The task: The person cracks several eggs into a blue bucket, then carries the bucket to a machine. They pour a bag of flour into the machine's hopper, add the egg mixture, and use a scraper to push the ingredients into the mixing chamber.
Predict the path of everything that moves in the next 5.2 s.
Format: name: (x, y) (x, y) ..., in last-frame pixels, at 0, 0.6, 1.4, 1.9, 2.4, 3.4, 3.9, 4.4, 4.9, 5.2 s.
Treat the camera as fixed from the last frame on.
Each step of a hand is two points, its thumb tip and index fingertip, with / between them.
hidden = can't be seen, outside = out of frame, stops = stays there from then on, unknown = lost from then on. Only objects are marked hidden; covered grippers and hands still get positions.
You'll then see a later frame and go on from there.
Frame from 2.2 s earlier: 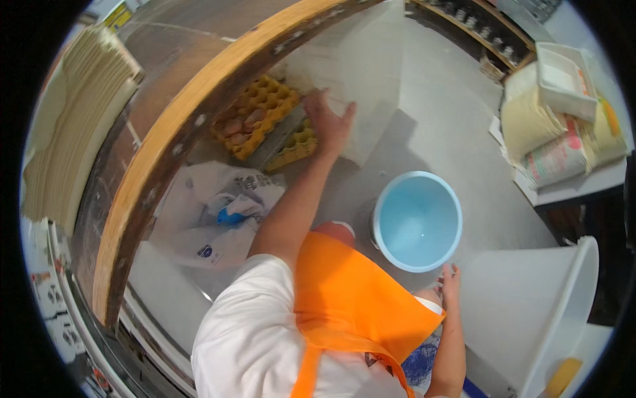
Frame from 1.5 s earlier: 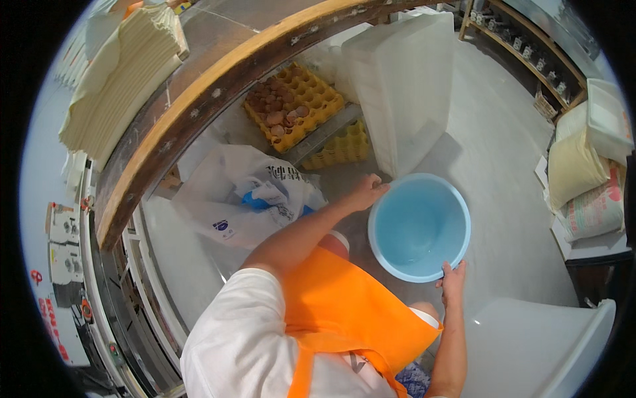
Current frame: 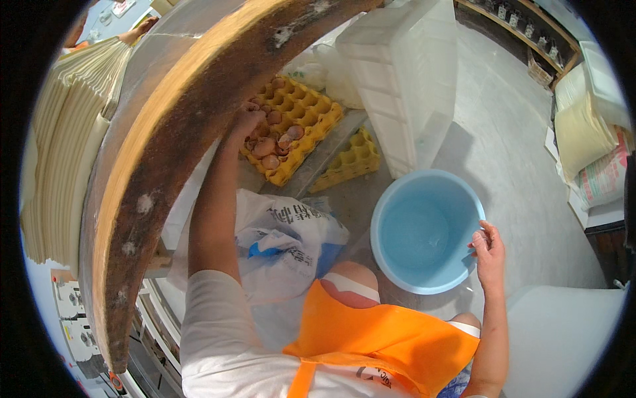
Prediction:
brown egg: hidden hidden (439, 229) (467, 226) (467, 222) (456, 230) (453, 226) (451, 225) stops
brown egg: hidden hidden (423, 220) (443, 213) (442, 210) (437, 226) (436, 224) (433, 220) stops
left hand: (265, 115)/(259, 114) (278, 121)/(269, 106) (440, 235)/(444, 219) (444, 201)/(447, 203) (444, 201)/(448, 199) (447, 234)/(458, 215) (447, 231)/(456, 213) (446, 231)/(452, 214) (435, 226)/(451, 212) (435, 226)/(450, 214)
right hand: (476, 235)/(480, 223) (466, 246)/(467, 236) (438, 243)/(443, 215) (465, 232)/(466, 212) (462, 235)/(478, 214) (461, 231)/(456, 221) (454, 235)/(457, 215) stops

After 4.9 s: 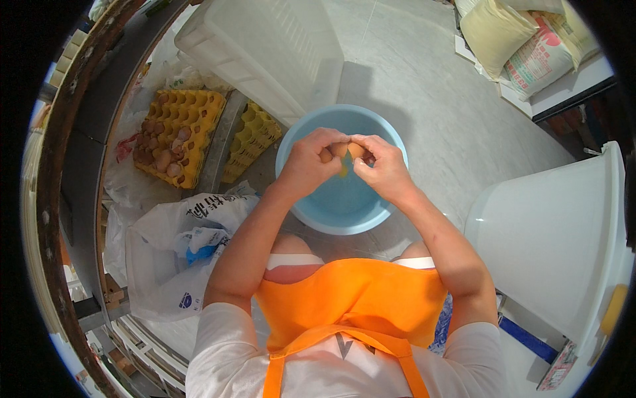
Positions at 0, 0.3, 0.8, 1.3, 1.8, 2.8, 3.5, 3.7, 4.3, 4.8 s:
brown egg: (348, 150) (348, 151) (344, 149) (339, 157) (167, 124) hidden hidden hidden hidden hidden
brown egg: (325, 155) (327, 157) (318, 153) (338, 155) (359, 157) (326, 172) (338, 163) (336, 153) (350, 135) (365, 152)
brown egg: hidden hidden hidden hidden hidden hidden (139, 139) (181, 120) (331, 139) (334, 147)
left hand: (335, 159)/(345, 139) (336, 160)/(345, 141) (334, 157)/(338, 139) (336, 168)/(340, 146) (180, 122)/(175, 116) (150, 147)/(144, 146) (148, 134)/(140, 135) (183, 124)/(174, 113) (323, 133)/(335, 130) (328, 139)/(337, 137)
right hand: (359, 161)/(353, 139) (359, 161)/(353, 141) (356, 158)/(352, 141) (349, 162)/(349, 149) (352, 158)/(351, 144) (323, 183)/(320, 158) (335, 174)/(332, 150) (339, 162)/(335, 141) (353, 152)/(353, 119) (358, 143)/(357, 136)

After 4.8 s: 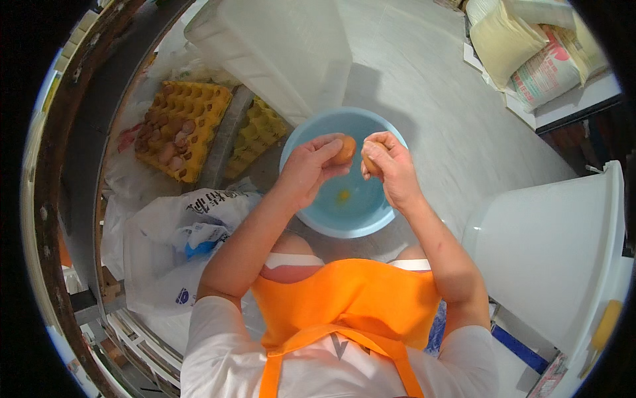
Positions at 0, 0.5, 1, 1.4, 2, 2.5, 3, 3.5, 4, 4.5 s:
brown egg: (374, 157) (369, 168) (363, 171) (362, 170) (363, 170) (367, 167) (365, 178) (349, 142) outside (298, 30)
brown egg: (342, 150) (342, 156) (342, 160) (342, 159) (342, 158) (343, 160) (301, 149) (180, 118) hidden hidden
left hand: (337, 141)/(345, 139) (340, 165)/(343, 142) (338, 170)/(341, 145) (333, 170)/(341, 145) (329, 167)/(340, 144) (333, 172)/(351, 148) (303, 162)/(306, 137) (185, 121)/(174, 110) (189, 120)/(168, 112) (239, 118)/(231, 92)
right hand: (367, 147)/(366, 140) (349, 168)/(350, 147) (346, 172)/(347, 149) (348, 172)/(346, 149) (355, 171)/(347, 150) (353, 169)/(350, 150) (356, 156)/(353, 160) (347, 139)/(347, 126) unknown

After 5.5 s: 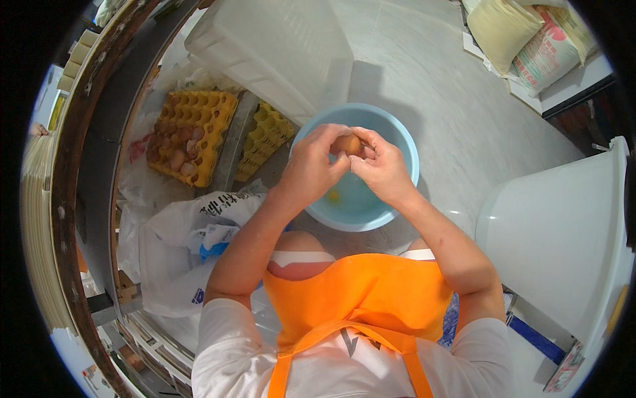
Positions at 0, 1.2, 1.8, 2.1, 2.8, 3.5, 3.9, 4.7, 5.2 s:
light blue plastic bucket: (355, 169) (355, 169) (355, 169) (355, 169) (355, 169) (355, 169) (352, 169) (402, 179) hidden
brown egg: (347, 146) (345, 149) (342, 145) (341, 148) (191, 136) hidden hidden hidden hidden
left hand: (342, 151)/(347, 130) (331, 158)/(339, 137) (328, 152)/(337, 133) (333, 159)/(338, 135) (203, 138)/(194, 127) (224, 131)/(216, 126) (276, 147)/(295, 158) (322, 134)/(331, 139) unknown
right hand: (352, 158)/(350, 133) (355, 163)/(347, 140) (356, 158)/(352, 138) (352, 152)/(351, 141) (345, 158)/(347, 144) (415, 127)/(419, 123) (417, 152)/(411, 159) (472, 173)/(459, 183) (627, 185)/(608, 189)

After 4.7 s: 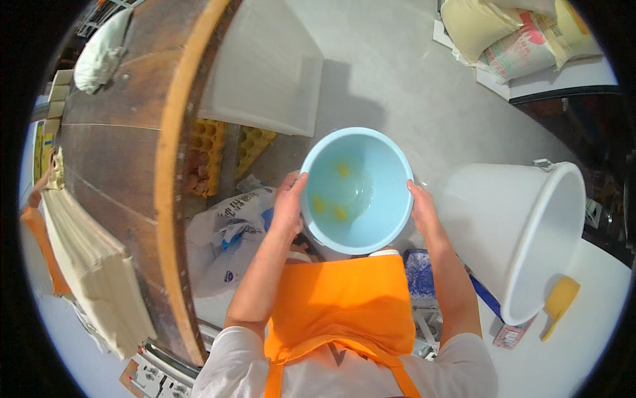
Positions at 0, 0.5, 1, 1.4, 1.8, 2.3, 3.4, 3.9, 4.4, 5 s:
light blue plastic bucket: (357, 190) (489, 233) hidden outside outside outside (92, 31) (79, 69) (73, 87) (79, 96)
left hand: (303, 175)/(308, 171) (461, 137)/(462, 169) unknown
right hand: (410, 181)/(403, 184) (523, 223)/(514, 214) outside unknown

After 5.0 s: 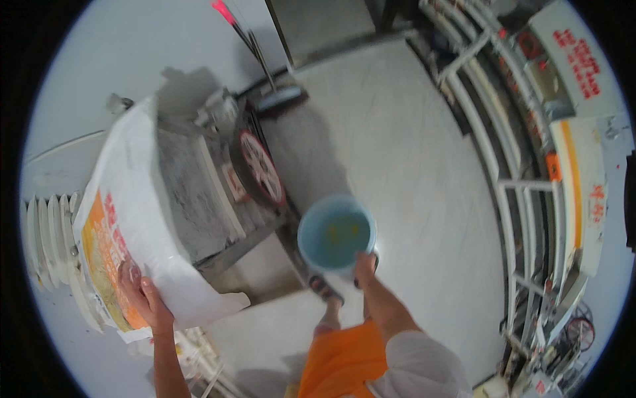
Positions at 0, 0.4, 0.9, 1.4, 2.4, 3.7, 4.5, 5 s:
light blue plastic bucket: (337, 234) (325, 223) (332, 228) stops
flat white and orange flour sack cover: (127, 234) (106, 230) (97, 229) (128, 240) (140, 217) stops
left hand: (143, 279)/(129, 260) (137, 285)/(122, 263) (137, 291)/(122, 269) (146, 280)/(130, 264) (237, 321)/(205, 310) (300, 371)/(292, 365) (256, 391)/(257, 387) (182, 372)/(175, 366)
right hand: (362, 252)/(362, 251) (347, 237)/(353, 233) (353, 235)/(366, 237) (314, 280)/(314, 275) (407, 314)/(411, 306) (389, 306)/(392, 297) (209, 340)/(220, 321) (182, 278)/(184, 278)

